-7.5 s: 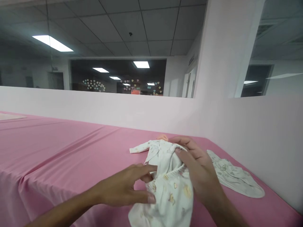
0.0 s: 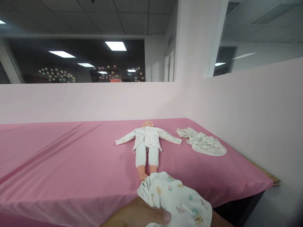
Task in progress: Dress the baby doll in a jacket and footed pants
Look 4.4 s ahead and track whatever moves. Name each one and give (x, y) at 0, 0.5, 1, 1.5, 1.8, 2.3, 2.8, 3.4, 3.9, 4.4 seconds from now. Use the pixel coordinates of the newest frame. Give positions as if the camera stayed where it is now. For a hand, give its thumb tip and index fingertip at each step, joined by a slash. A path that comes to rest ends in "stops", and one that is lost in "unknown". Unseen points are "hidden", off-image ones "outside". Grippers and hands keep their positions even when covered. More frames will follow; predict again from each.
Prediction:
white printed baby pants: (174, 199) (171, 204) (132, 209) (139, 213) (143, 207) (141, 202) (140, 185) (139, 190) (140, 180) (139, 173)
left hand: (167, 212)/(171, 203) (165, 220)/(167, 205) (127, 188)/(127, 197) (134, 184)/(137, 186) (137, 184)/(144, 183) (134, 182)/(139, 181) (135, 161)/(138, 158) (135, 160)/(137, 158) (136, 161)/(138, 155) (136, 164)/(135, 167)

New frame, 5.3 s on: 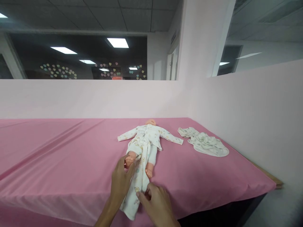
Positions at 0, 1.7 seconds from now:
white printed baby pants: (141, 170) (156, 163)
left hand: (134, 160)/(131, 158) (151, 145)/(153, 141)
right hand: (139, 195)/(145, 201) (165, 150)/(165, 145)

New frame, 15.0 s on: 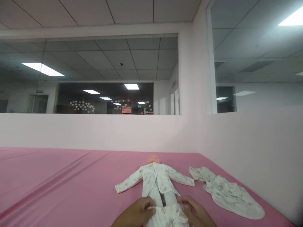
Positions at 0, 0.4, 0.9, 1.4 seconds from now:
left hand: (157, 212)/(157, 210) (160, 200)/(160, 197) (153, 204)/(154, 200) (161, 198)/(157, 200)

